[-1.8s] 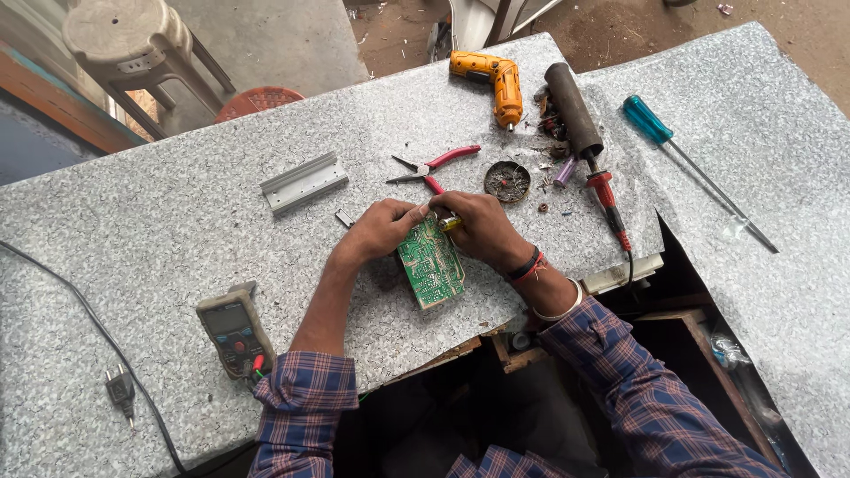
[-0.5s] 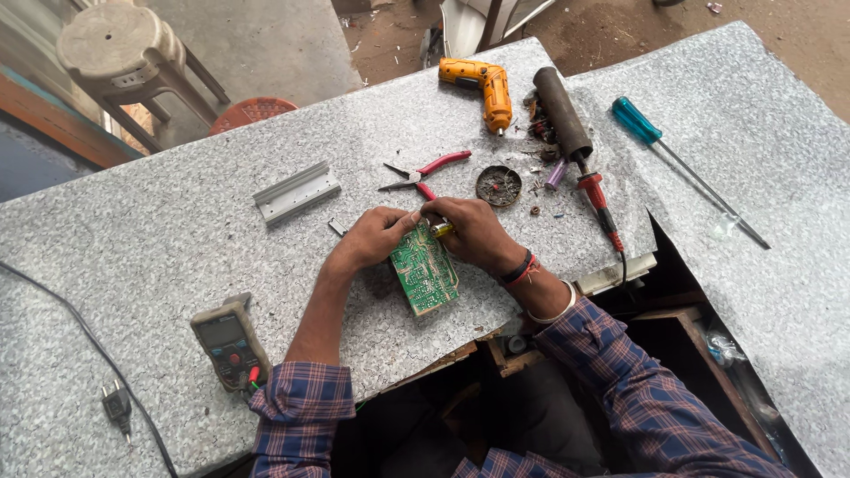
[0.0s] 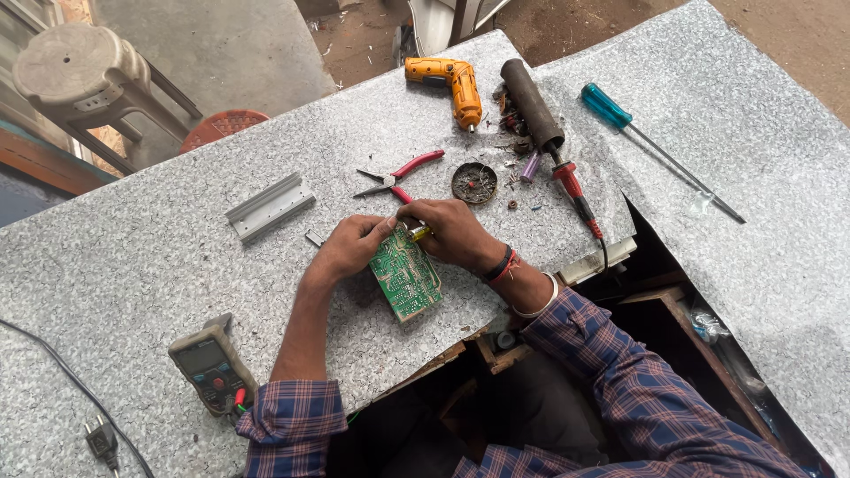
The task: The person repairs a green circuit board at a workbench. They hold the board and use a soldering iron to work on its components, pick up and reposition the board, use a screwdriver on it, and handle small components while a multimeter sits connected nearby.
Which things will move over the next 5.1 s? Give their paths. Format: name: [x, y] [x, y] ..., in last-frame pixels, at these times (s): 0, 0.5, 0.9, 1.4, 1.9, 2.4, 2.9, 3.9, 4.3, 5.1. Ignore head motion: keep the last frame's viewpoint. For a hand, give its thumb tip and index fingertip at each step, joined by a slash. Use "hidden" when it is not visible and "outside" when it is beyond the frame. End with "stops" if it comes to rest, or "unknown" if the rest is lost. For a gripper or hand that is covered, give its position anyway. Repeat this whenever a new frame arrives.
green circuit board: [405, 275] [405, 274] [405, 275] [405, 275] [403, 275] [404, 275] [406, 275] [401, 277] [395, 286] [390, 289]
small yellow screwdriver: [420, 232] [419, 232] [419, 232] [419, 232] [418, 233] [418, 233] [419, 233] [415, 236] [407, 241] [397, 245]
left hand: [394, 221]/[393, 243] [394, 221]/[394, 242] [393, 222]/[393, 242] [394, 222]/[393, 242] [393, 223]/[396, 232] [393, 223]/[396, 235] [394, 222]/[393, 242] [391, 225]/[392, 237] [387, 236]/[382, 244] [361, 250]/[365, 252]
right hand: [412, 229]/[400, 212] [414, 230]/[400, 212] [415, 231]/[400, 213] [413, 231]/[399, 213] [412, 232]/[399, 215] [410, 231]/[399, 214] [413, 230]/[400, 213] [417, 236]/[399, 218] [410, 241]/[398, 223] [398, 248]/[391, 220]

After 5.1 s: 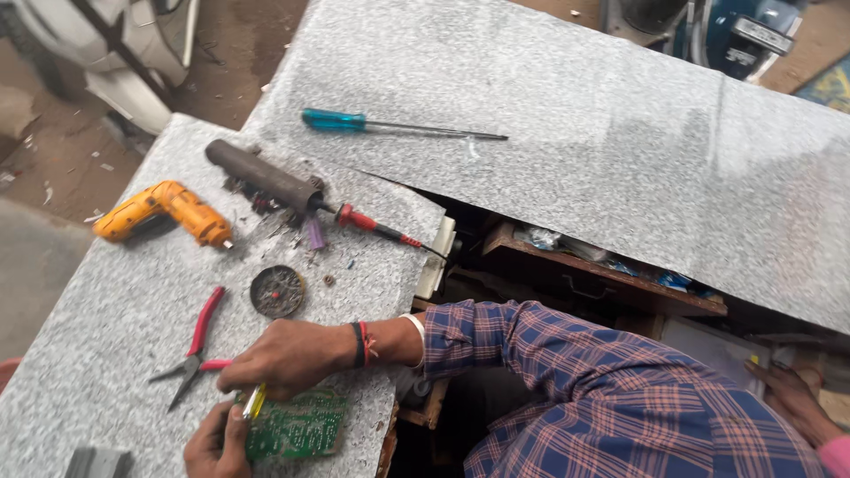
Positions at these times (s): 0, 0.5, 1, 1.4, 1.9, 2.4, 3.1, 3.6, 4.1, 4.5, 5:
green circuit board: [292, 424] [290, 422] [287, 428] [294, 415] [297, 404] [285, 396] [238, 389] [260, 405] [252, 404] [245, 402] [229, 390]
small yellow screwdriver: [255, 400] [250, 395] [251, 393] [266, 374] [266, 368] [264, 366] [266, 346] [272, 364] [266, 362] [266, 351] [259, 337]
left hand: [235, 410]/[243, 403] [228, 407]/[236, 404] [225, 408]/[238, 409] [235, 390]/[248, 389] [236, 381]/[254, 382] [219, 385]/[236, 380] [166, 416]/[187, 391] [165, 433]/[194, 393] [186, 431]/[187, 396] outside/[164, 401] [192, 449]/[214, 379]
right hand: [260, 398]/[227, 388] [251, 393]/[221, 387] [253, 391]/[219, 386] [264, 376]/[224, 373] [252, 371]/[222, 372] [231, 386]/[216, 377] [231, 373]/[232, 353] [250, 397]/[262, 366] [236, 391]/[248, 372] [235, 376]/[246, 361] [229, 362]/[245, 354]

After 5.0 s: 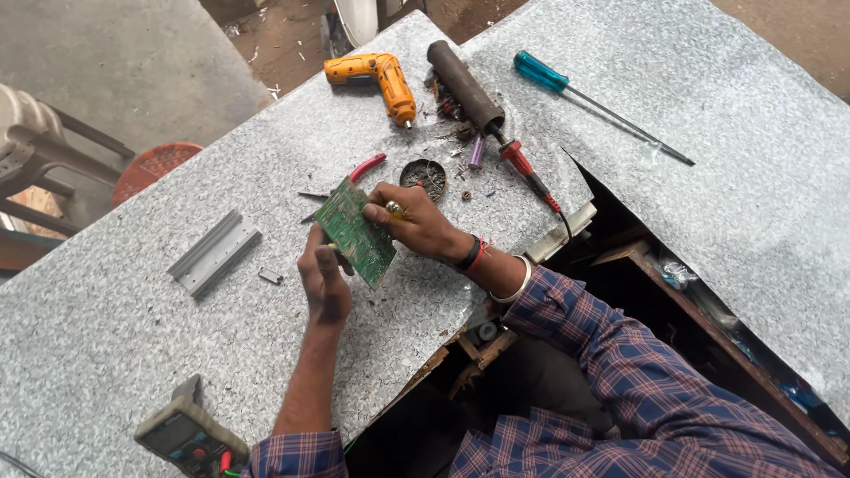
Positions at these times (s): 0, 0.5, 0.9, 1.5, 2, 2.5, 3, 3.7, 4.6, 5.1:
green circuit board: [355, 232] [347, 247] [356, 233] [363, 231] [369, 216] [377, 226] [387, 227] [390, 254] [388, 257] [375, 254]
small yellow screwdriver: [394, 208] [391, 221] [404, 191] [411, 187] [437, 174] [429, 176] [429, 172] [407, 192] [406, 194] [400, 195]
left hand: [319, 249]/[345, 220] [302, 234]/[326, 251] [314, 240]/[333, 228] [328, 246]/[343, 234] [344, 245]/[356, 236] [342, 242]/[354, 231] [351, 241]/[369, 234] [355, 237]/[357, 264] [351, 237]/[356, 263] [343, 237]/[352, 239]
right hand: [367, 211]/[376, 216] [361, 225]/[386, 228] [372, 195]/[392, 213] [378, 195]/[386, 209] [407, 185]/[385, 190] [403, 198]/[386, 188] [403, 188]/[374, 191] [381, 197]/[376, 217] [380, 198]/[374, 218] [375, 191]/[373, 215]

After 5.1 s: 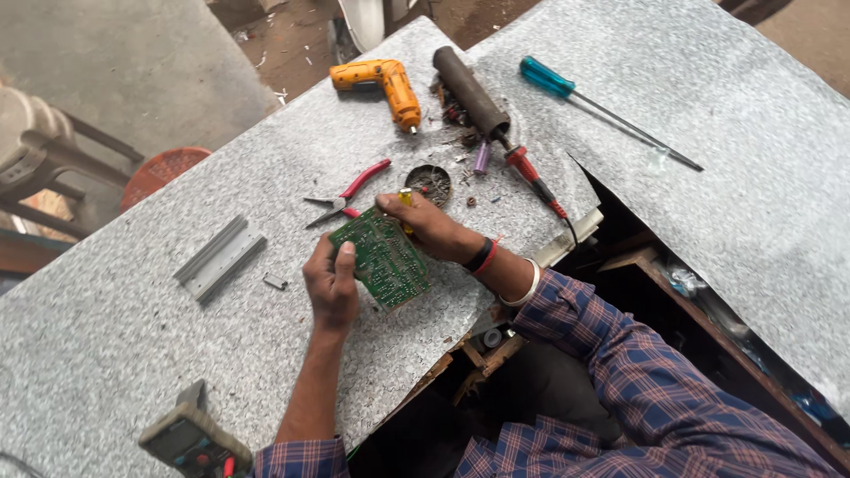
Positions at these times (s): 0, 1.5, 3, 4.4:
green circuit board: [380, 259] [377, 269] [383, 279] [390, 276]
small yellow screwdriver: [405, 200] [394, 214] [381, 231] [367, 236]
left hand: [348, 242]/[357, 244] [388, 252]/[355, 231] [383, 258]/[356, 252] [353, 233]/[343, 265]
right hand: [380, 196]/[378, 220] [381, 239]/[368, 231] [381, 252]/[364, 250] [371, 245]/[355, 245]

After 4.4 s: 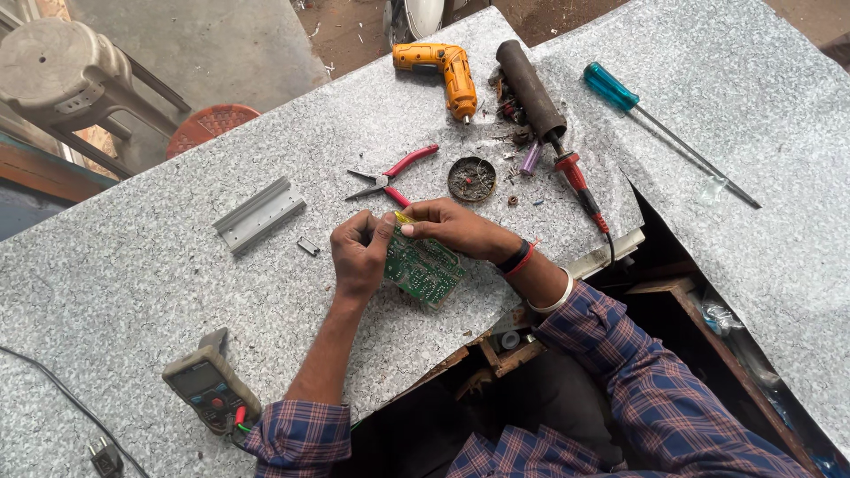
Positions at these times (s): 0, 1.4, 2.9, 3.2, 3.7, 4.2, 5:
left hand: [390, 215]/[375, 245] [369, 209]/[382, 242] [368, 210]/[384, 239] [368, 211]/[384, 239] [367, 209]/[384, 240] [380, 205]/[373, 237] [385, 206]/[375, 236]
right hand: [406, 230]/[390, 227] [405, 233]/[390, 227] [406, 234]/[391, 228] [406, 233]/[391, 228] [406, 233]/[390, 225] [412, 233]/[401, 194] [411, 236]/[398, 221]

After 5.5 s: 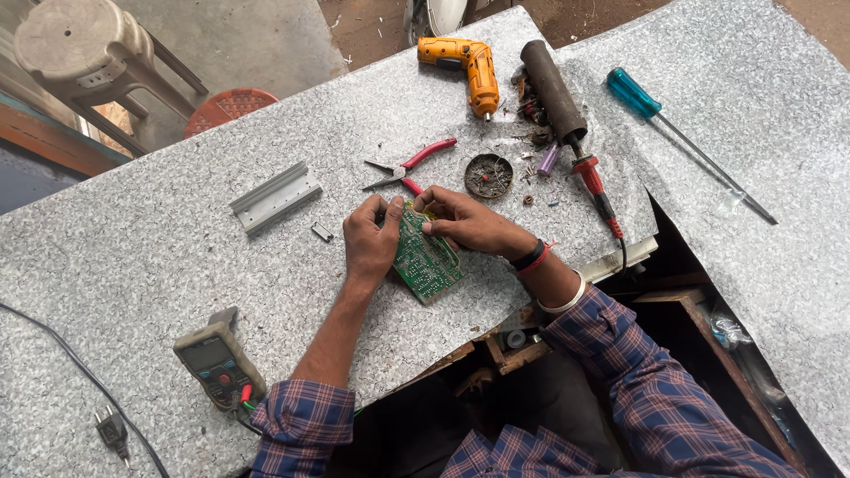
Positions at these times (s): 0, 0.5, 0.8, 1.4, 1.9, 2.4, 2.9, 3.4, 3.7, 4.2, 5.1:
small yellow screwdriver: [422, 210] [421, 208] [425, 202] [420, 195] [452, 193] [445, 192] [436, 186] [449, 172] stops
left hand: [400, 198]/[392, 225] [402, 199]/[389, 219] [403, 199]/[394, 218] [404, 198]/[390, 212] [409, 202]/[396, 215] [412, 204]/[399, 217] [413, 204]/[401, 213] [418, 196]/[403, 205] [413, 193]/[400, 206] [409, 196]/[398, 212] [406, 195]/[397, 213]
right hand: [424, 227]/[416, 212] [422, 225]/[414, 209] [419, 215]/[419, 208] [425, 208]/[418, 205] [464, 178]/[436, 166] [467, 172]/[441, 155] [467, 176]/[442, 151] [465, 154]/[448, 141] stops

